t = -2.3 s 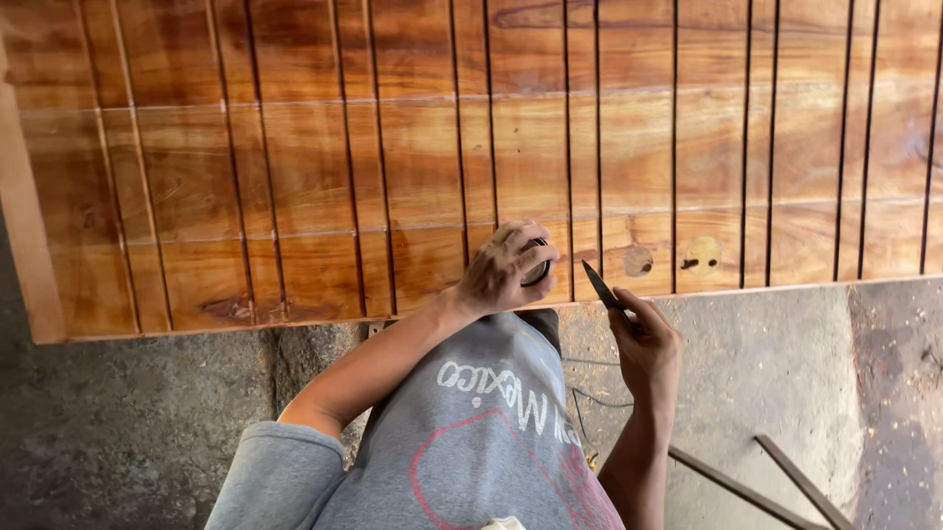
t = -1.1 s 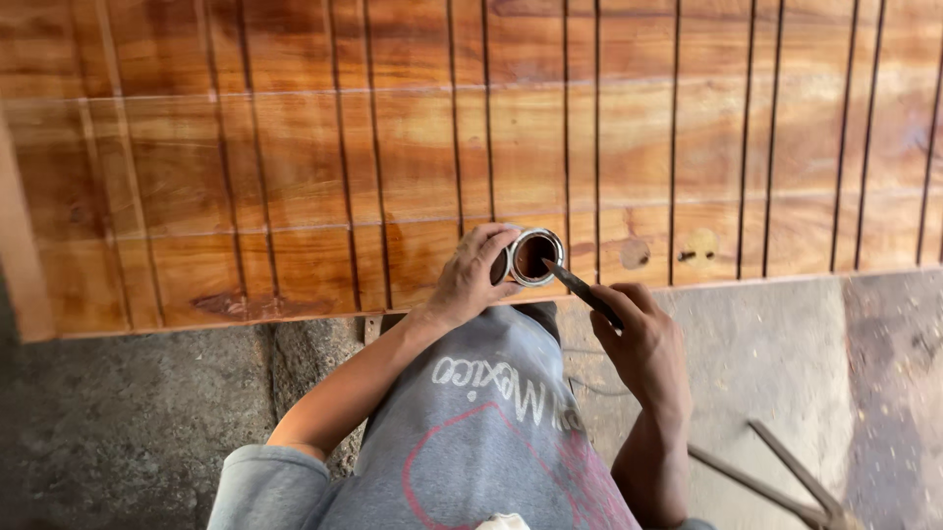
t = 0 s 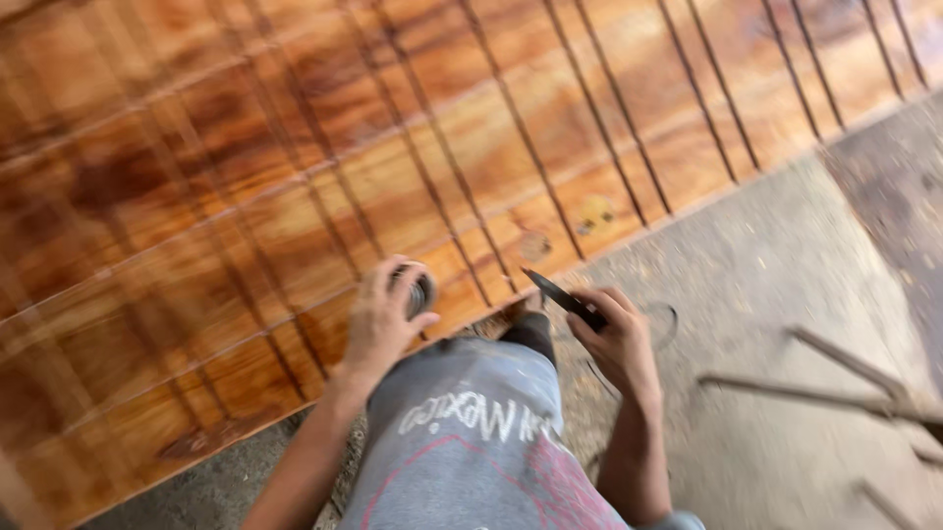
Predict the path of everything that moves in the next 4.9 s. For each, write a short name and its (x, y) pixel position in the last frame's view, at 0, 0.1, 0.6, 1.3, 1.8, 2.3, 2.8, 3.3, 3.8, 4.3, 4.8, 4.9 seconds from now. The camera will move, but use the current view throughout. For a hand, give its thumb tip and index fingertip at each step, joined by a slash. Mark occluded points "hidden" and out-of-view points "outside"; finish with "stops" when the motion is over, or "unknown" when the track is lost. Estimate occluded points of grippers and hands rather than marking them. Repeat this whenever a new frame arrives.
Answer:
small yellow-labelled tin can: (417, 291) (422, 292) (444, 276) (430, 283) (592, 194) (783, 115) (776, 129) (895, 70) (922, 52) (916, 57) (921, 55) (926, 52)
round metal can lid: (411, 293) (412, 294) (418, 284) (404, 286) (560, 204) (735, 140) (737, 149) (847, 101) (877, 84) (872, 89) (876, 87) (880, 85)
black-handled knife: (566, 300) (580, 295) (715, 268) (814, 276) (889, 224) outside (935, 133) outside outside outside stops
left hand: (435, 321)/(417, 268) (439, 321)/(425, 267) (442, 292)/(412, 255) (429, 283)/(392, 259) (575, 209)/(558, 180) (748, 162)/(753, 113) (749, 168)/(745, 130) (858, 120)/(859, 76) (878, 88)/(886, 67) (875, 91)/(879, 70) (879, 90)/(883, 70) (882, 88)/(888, 66)
right hand: (570, 315)/(574, 293) (587, 310)/(591, 290) (721, 280)/(725, 270) (821, 288)/(824, 277) (893, 232)/(899, 221) outside (942, 143)/(940, 125) outside outside outside stops

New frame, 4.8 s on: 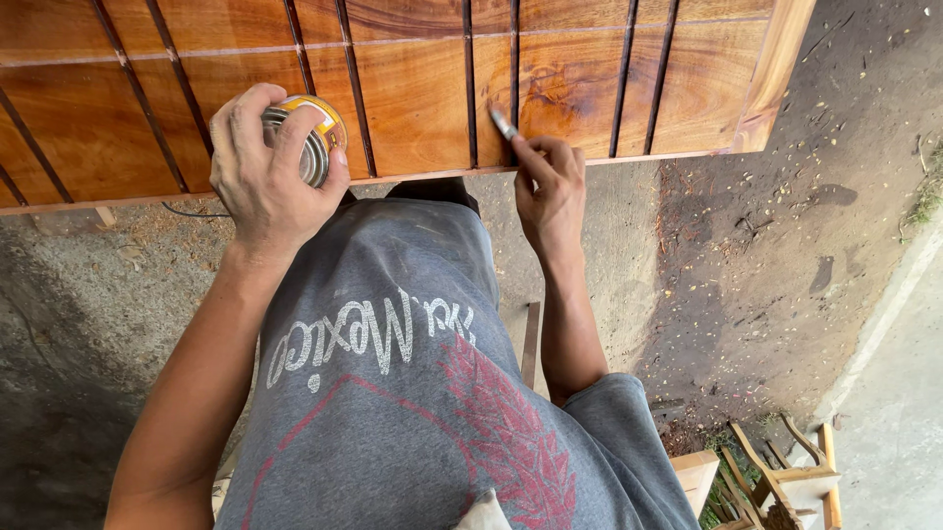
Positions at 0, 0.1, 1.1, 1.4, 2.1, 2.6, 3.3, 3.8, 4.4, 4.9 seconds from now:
small yellow-labelled tin can: (308, 135) (308, 136) (306, 134) (302, 134) (304, 134) (304, 137) (306, 143) (304, 142) (308, 141) (271, 153)
round metal can lid: (298, 149) (298, 149) (297, 146) (294, 146) (296, 146) (297, 147) (297, 153) (297, 153) (297, 153) (254, 168)
black-handled knife: (513, 135) (514, 137) (511, 123) (512, 115) (496, 120) (531, 149) (489, 209) (503, 207) (549, 189) (477, 127)
left hand: (327, 152)/(315, 126) (328, 151)/(315, 124) (328, 150)/(315, 121) (327, 148)/(313, 121) (327, 146)/(312, 118) (331, 151)/(315, 119) (337, 180)/(319, 118) (335, 177)/(317, 118) (335, 176)/(319, 117) (304, 189)/(260, 126)
right hand: (527, 165)/(520, 136) (524, 162)/(517, 135) (530, 148)/(519, 124) (528, 142)/(512, 118) (525, 131)/(505, 107) (540, 168)/(537, 149) (486, 226)/(493, 207) (506, 224)/(513, 205) (552, 212)/(557, 190) (487, 149)/(490, 119)

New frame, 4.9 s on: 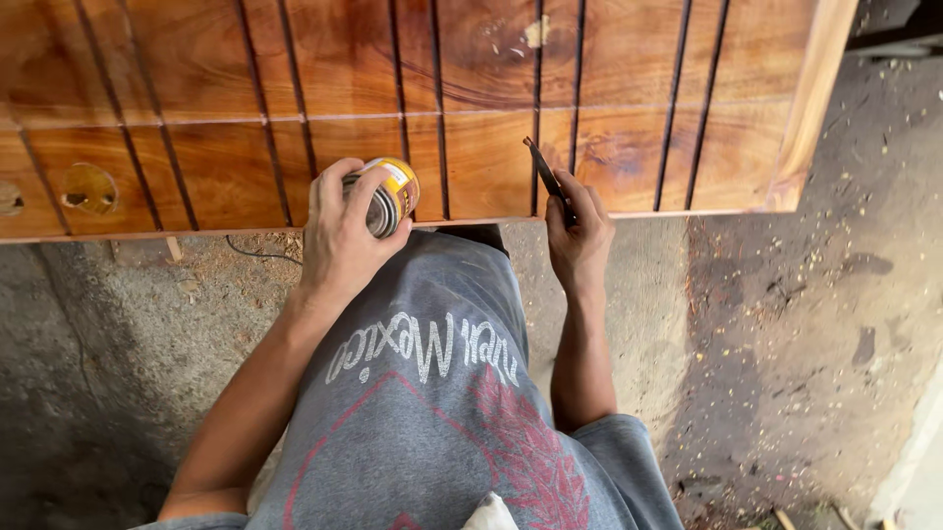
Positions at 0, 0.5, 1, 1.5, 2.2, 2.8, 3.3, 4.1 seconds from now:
small yellow-labelled tin can: (386, 193) (257, 183) (246, 180) (329, 161) (374, 148) stops
round metal can lid: (371, 205) (249, 193) (244, 188) (324, 173) (373, 160) stops
black-handled knife: (550, 180) (438, 138) (403, 132) outside outside outside outside outside
left hand: (404, 224)/(384, 171) (289, 208)/(249, 158) (289, 195)/(226, 142) (358, 177)/(316, 133) (399, 151)/(366, 129) stops
right hand: (556, 198)/(562, 174) (456, 157)/(443, 132) (420, 153)/(405, 122) (546, 16)/outside outside outside outside outside

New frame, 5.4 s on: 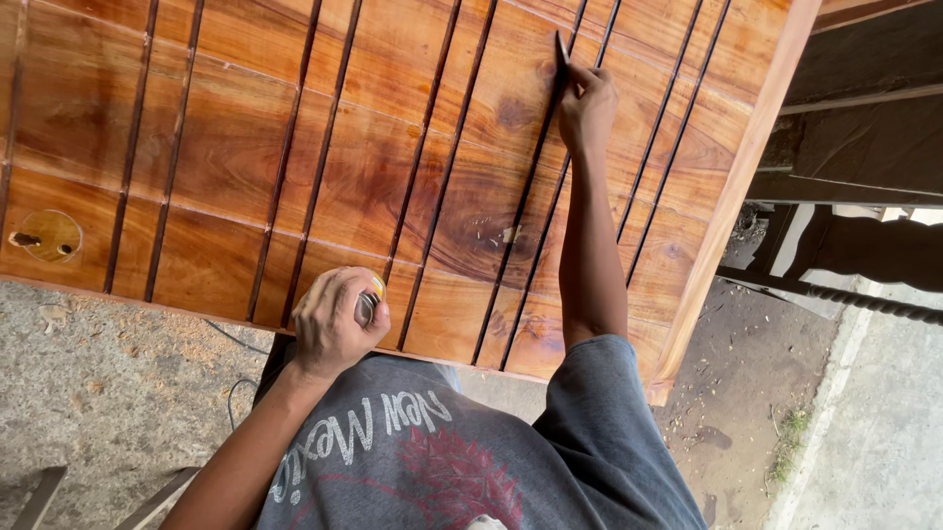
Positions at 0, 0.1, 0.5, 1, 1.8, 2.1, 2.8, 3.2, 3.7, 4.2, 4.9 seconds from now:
black-handled knife: (566, 65) (557, 72) (560, 54) (559, 53) (547, 38) (534, 42) (515, 41) (483, 8) (478, 9) (481, 13) (467, 252)
right hand: (566, 77)/(565, 63) (566, 82)/(562, 67) (559, 70)/(557, 56) (558, 64)/(556, 47) (552, 53)/(545, 34) (546, 48)/(541, 34) (517, 39)/(510, 23) (493, 23)/(484, 6) (490, 28)/(479, 11) (486, 25)/(479, 11) (472, 262)/(467, 254)

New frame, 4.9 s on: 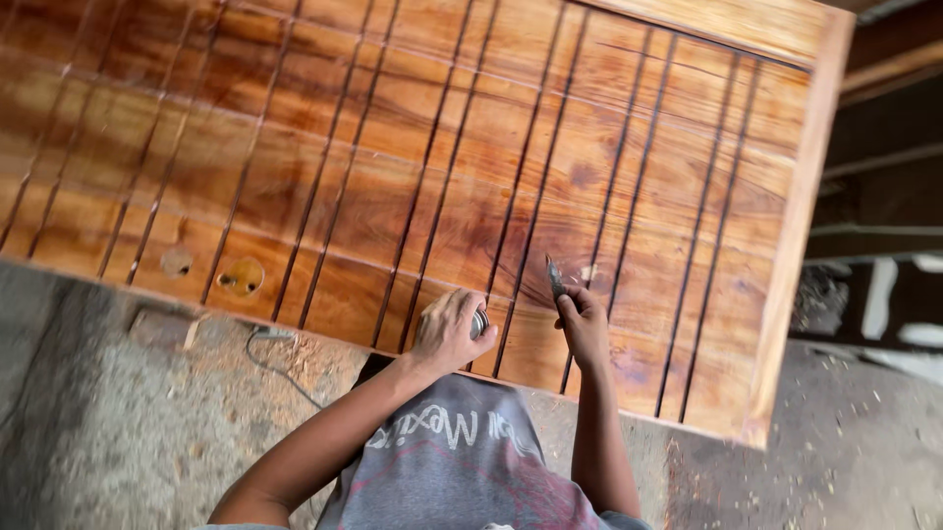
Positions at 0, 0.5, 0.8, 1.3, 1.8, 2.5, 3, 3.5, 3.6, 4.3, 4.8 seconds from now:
small yellow-labelled tin can: (476, 321) (475, 328) (483, 320) (473, 323) (467, 339) (307, 373) (321, 348) (346, 332) (344, 339) stops
round metal can lid: (474, 324) (471, 329) (480, 319) (471, 322) (453, 340) (282, 381) (308, 355) (344, 338) (342, 345) stops
black-handled knife: (557, 287) (545, 316) (568, 387) (569, 439) (619, 484) (579, 433) (457, 387) (421, 322) (420, 332) (427, 331) (435, 336)
left hand: (492, 326)/(479, 305) (492, 339)/(482, 303) (493, 342)/(486, 305) (487, 339)/(481, 306) (474, 351)/(456, 319) (322, 381)/(272, 359) (333, 369)/(307, 332) (359, 348)/(345, 320) stops
right hand: (562, 295)/(556, 289) (551, 316)/(549, 309) (561, 397)/(564, 389) (563, 450)/(567, 441) (614, 492)/(617, 481) (576, 448)/(577, 439) (461, 400)/(460, 384) (430, 351)/(424, 327) (428, 354)/(419, 331) (435, 350)/(428, 331) (443, 354)/(437, 334)

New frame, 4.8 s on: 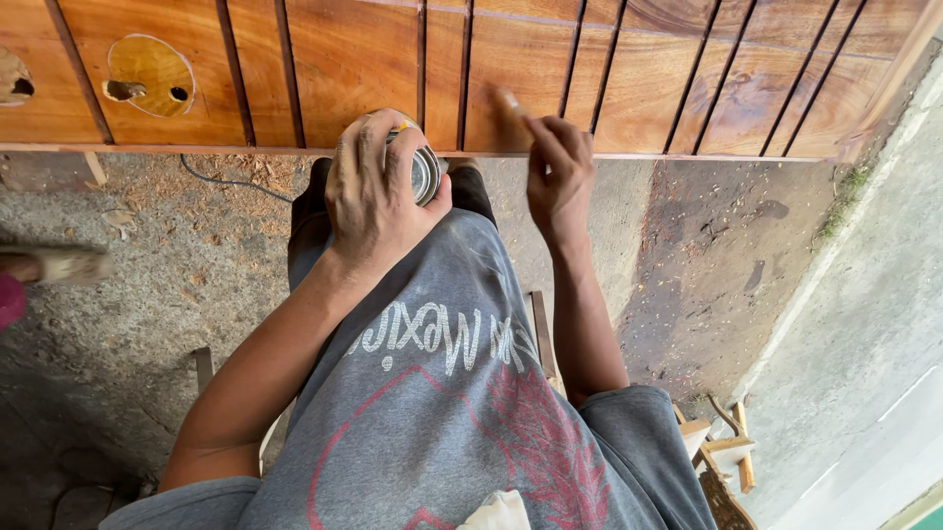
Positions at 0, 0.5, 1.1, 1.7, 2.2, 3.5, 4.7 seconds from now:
small yellow-labelled tin can: (415, 165) (419, 162) (421, 158) (420, 158) (423, 157) (532, 111) (563, 82)
round metal can lid: (417, 175) (419, 173) (419, 172) (418, 171) (420, 170) (526, 116) (548, 94)
black-handled knife: (522, 118) (517, 140) (524, 191) (533, 195) (617, 135) (725, 105) outside
left hand: (437, 172)/(418, 134) (442, 169)/(424, 132) (445, 172)/(430, 134) (442, 170)/(427, 136) (445, 164)/(427, 138) (547, 125)/(548, 76) (561, 85)/(560, 49)
right hand: (538, 142)/(527, 115) (535, 166)/(527, 142) (522, 214)/(525, 193) (539, 215)/(544, 195) (612, 167)/(622, 141) (721, 129)/(735, 98) (724, 3)/outside

